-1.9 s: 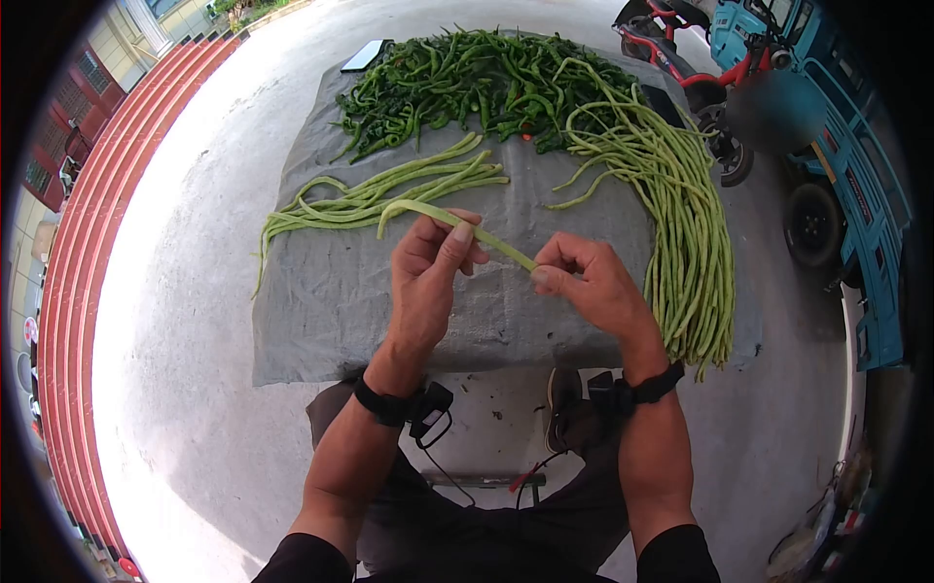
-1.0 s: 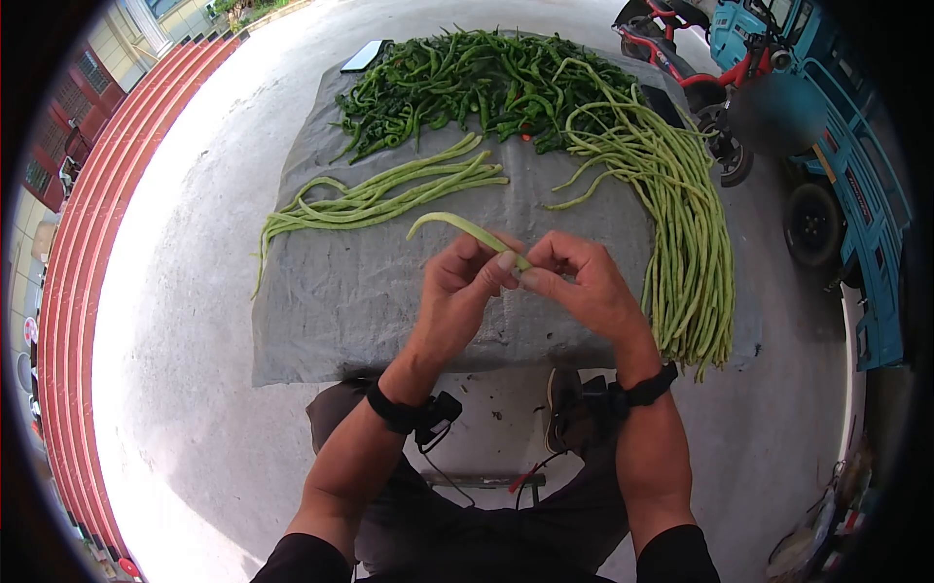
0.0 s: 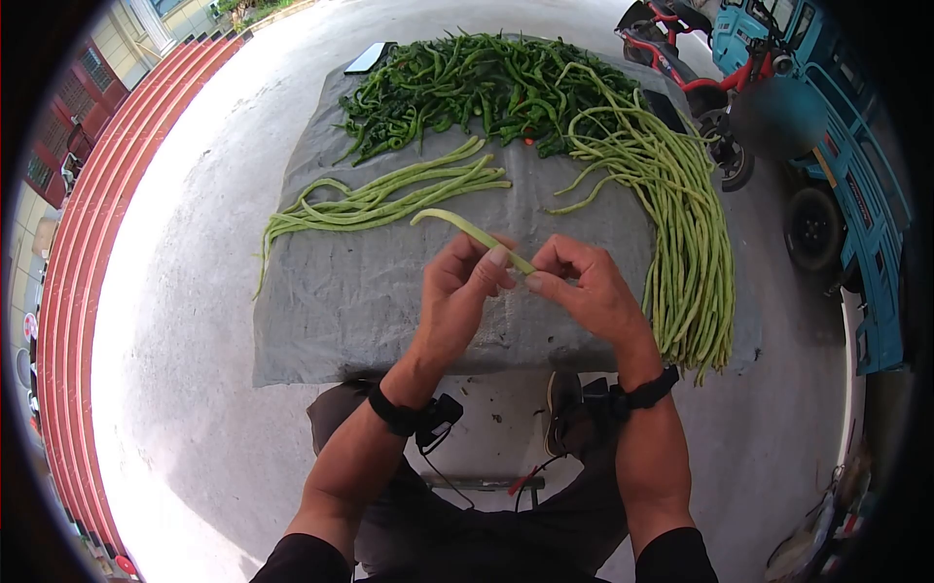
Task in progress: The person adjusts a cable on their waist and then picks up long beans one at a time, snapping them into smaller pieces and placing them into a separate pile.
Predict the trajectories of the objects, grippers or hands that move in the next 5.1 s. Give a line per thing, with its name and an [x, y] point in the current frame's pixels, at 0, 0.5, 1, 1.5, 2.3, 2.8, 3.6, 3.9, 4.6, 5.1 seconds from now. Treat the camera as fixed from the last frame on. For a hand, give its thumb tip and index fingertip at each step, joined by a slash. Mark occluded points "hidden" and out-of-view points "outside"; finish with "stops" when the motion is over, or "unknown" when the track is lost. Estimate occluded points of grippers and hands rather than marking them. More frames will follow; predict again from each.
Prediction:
pale green long bean: [520, 264] [513, 262] [520, 259] [520, 263] [528, 296] [529, 302] [515, 306] [513, 308] [512, 328] [502, 332]
left hand: [504, 256]/[511, 247] [515, 267]/[522, 255] [537, 288]/[540, 262] [503, 260]/[504, 253] [523, 281]/[514, 278] [521, 284]/[513, 279] [506, 262]/[503, 267] [505, 265]/[505, 267] [525, 287]/[516, 286] [507, 269]/[501, 262]
right hand: [530, 279]/[540, 276] [536, 270]/[538, 262] [520, 272]/[524, 260] [519, 275]/[527, 264] [524, 267]/[527, 250] [523, 270]/[529, 259] [514, 280]/[519, 266] [525, 269]/[525, 264] [525, 265]/[533, 260] [513, 279]/[519, 269]

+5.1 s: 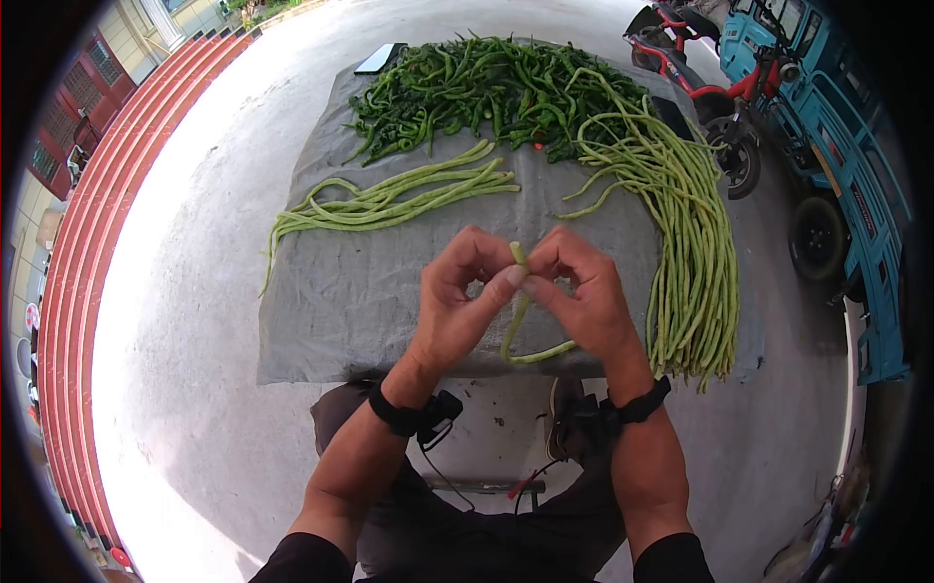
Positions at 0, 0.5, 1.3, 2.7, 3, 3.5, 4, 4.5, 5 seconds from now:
pale green long bean: [511, 335] [504, 342] [503, 303] [661, 228] [699, 195] [777, 204] [742, 225] [740, 248] [739, 250]
left hand: [517, 273]/[511, 266] [523, 283]/[513, 274] [495, 265]/[484, 256] [422, 218]/[424, 214] [425, 218]/[426, 216] [425, 221]/[428, 219] [430, 224]/[432, 220] [443, 228]/[447, 225] [446, 227]/[448, 226]
right hand: [523, 283]/[528, 273] [521, 284]/[525, 272] [494, 330]/[497, 319] [671, 263]/[676, 263] [719, 231]/[714, 229] [784, 246]/[780, 235] [737, 280]/[742, 278] [727, 293]/[739, 293] [728, 285]/[740, 291]

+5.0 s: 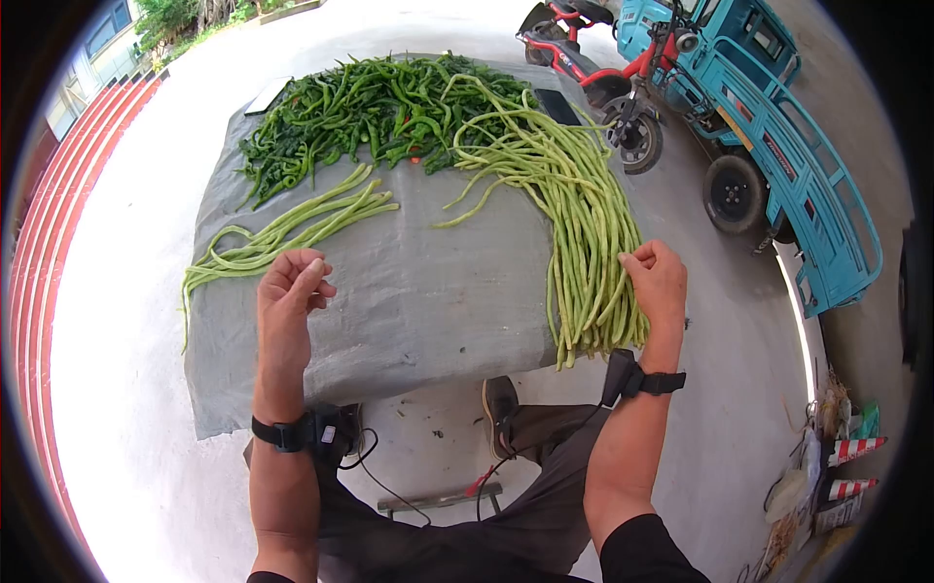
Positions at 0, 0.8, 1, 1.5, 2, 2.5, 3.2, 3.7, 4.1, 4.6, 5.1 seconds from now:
pale green long bean: hidden [276, 258] [279, 256] [281, 282] [289, 305] [286, 302] [314, 275] [338, 255] [332, 242] [349, 244] [362, 247]
left hand: [319, 260]/[323, 258] [319, 273]/[305, 246] [317, 269]/[307, 243] [320, 269]/[317, 265] [360, 298]/[366, 289] [356, 291]/[363, 280] [378, 290]/[382, 279] [328, 266]/[336, 249] [288, 251]/[300, 236] [280, 243]/[282, 240] [275, 243]/[285, 235]
right hand: [625, 259]/[641, 261] [518, 245]/[527, 243] [510, 247]/[522, 244] [505, 249]/[514, 247] [454, 282]/[452, 252] [426, 302]/[428, 284] [476, 277]/[478, 267] [511, 271]/[514, 262] [513, 273]/[519, 265] [511, 280]/[518, 271] [516, 291]/[523, 285]

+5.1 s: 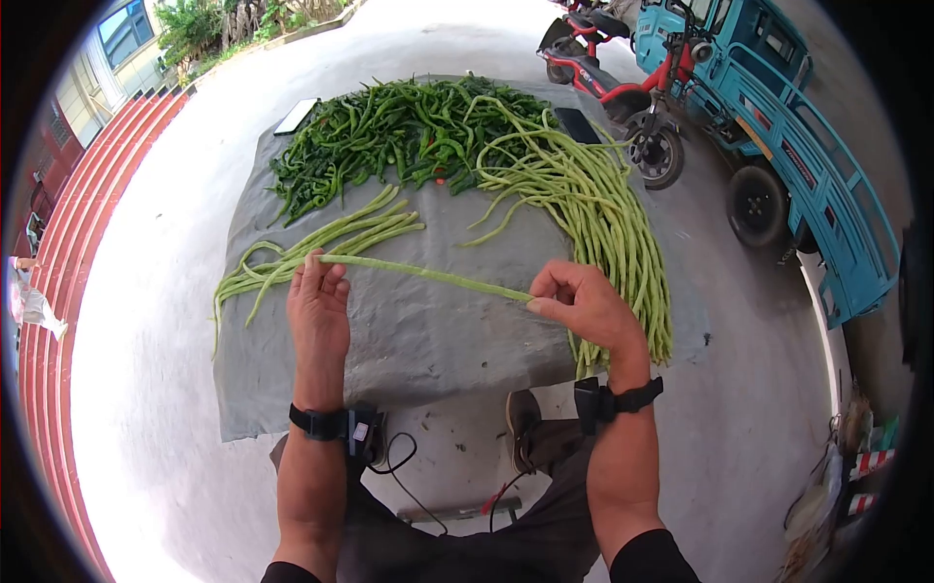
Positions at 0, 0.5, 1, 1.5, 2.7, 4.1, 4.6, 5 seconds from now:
pale green long bean: [388, 265] [496, 177] [618, 204] [639, 227] hidden hidden hidden hidden
pale green long bean: hidden hidden hidden hidden hidden [398, 267] [418, 302] [412, 304]
left hand: [306, 260]/[316, 252] [399, 128]/[414, 130] [584, 181]/[579, 172] [510, 289]/[517, 285] [352, 273]/[345, 245] [396, 302]/[398, 276] [415, 311]/[412, 294] [434, 312]/[436, 292]
right hand: [534, 308]/[541, 302] [605, 295]/[613, 291] [659, 292]/[666, 297] [666, 296]/[669, 303] [572, 260]/[587, 268] [495, 269]/[504, 262] [487, 278]/[486, 278] [481, 289]/[480, 283]

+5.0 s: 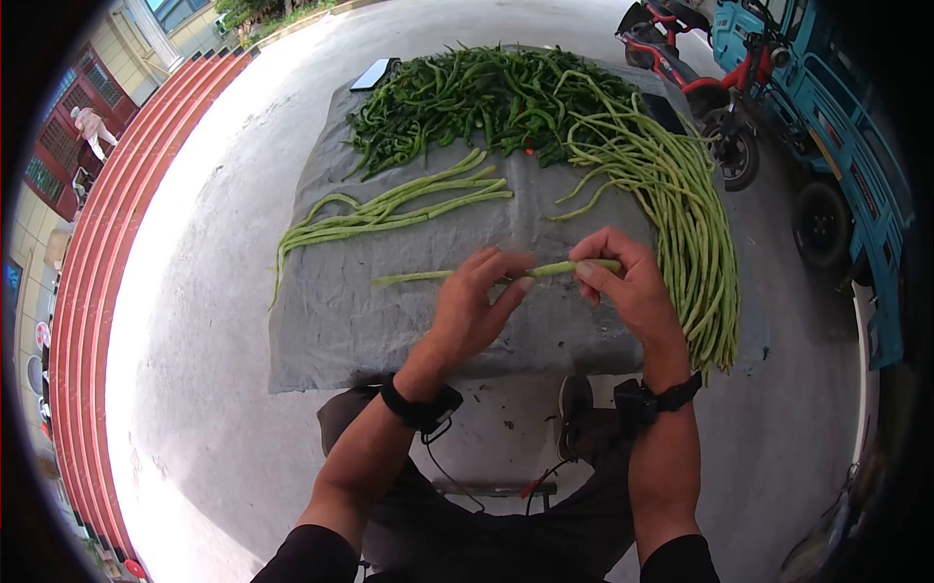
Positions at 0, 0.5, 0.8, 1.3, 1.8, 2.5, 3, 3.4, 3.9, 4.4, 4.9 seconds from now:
pale green long bean: [504, 273] [509, 276] [507, 278] [509, 281] [509, 290] [506, 294] [505, 301] [506, 299] [507, 289] [514, 288] [532, 285]
left hand: [524, 284]/[528, 263] [525, 285]/[522, 273] [526, 287]/[522, 277] [530, 289]/[525, 280] [537, 294]/[532, 286] [538, 295]/[534, 287] [541, 297]/[539, 289] [540, 292]/[538, 288] [537, 286]/[539, 284] [532, 286]/[531, 284] [525, 282]/[537, 283]
right hand: [578, 267]/[577, 259] [588, 259]/[590, 246] [589, 257]/[590, 249] [595, 245]/[592, 248] [592, 245]/[593, 248] [570, 263]/[572, 260] [557, 273]/[559, 264] [563, 263]/[563, 261] [558, 266]/[559, 268] [544, 278]/[546, 277] [563, 265]/[561, 262]

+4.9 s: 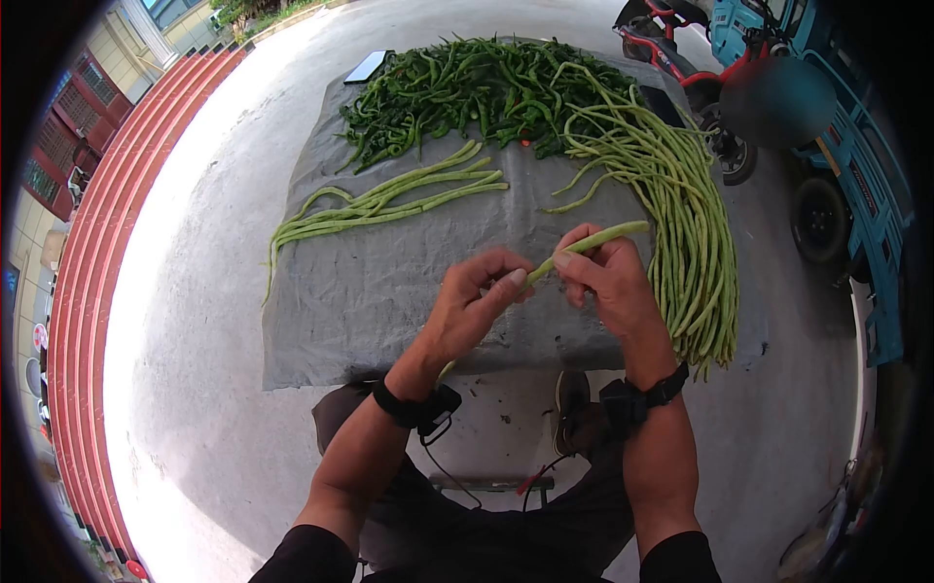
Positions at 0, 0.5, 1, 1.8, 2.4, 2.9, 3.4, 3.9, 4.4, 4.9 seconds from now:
pale green long bean: [528, 278] [533, 276] [533, 278] [509, 289] [514, 271] [530, 249] [515, 247] [501, 236] [505, 237] [528, 233]
left hand: [521, 275]/[533, 277] [525, 281]/[531, 282] [527, 285]/[528, 294] [504, 258]/[511, 270] [496, 253]/[506, 263] [517, 270]/[525, 277] [504, 263]/[513, 269] [488, 254]/[496, 259] [491, 254]/[499, 259] [520, 280]/[520, 282]
right hand: [560, 258]/[558, 255] [560, 256]/[559, 255] [560, 253]/[559, 253] [516, 298]/[523, 291] [510, 279]/[517, 282] [531, 249]/[538, 259] [525, 249]/[529, 258] [499, 286]/[508, 288] [501, 285]/[510, 287] [523, 259]/[529, 266]

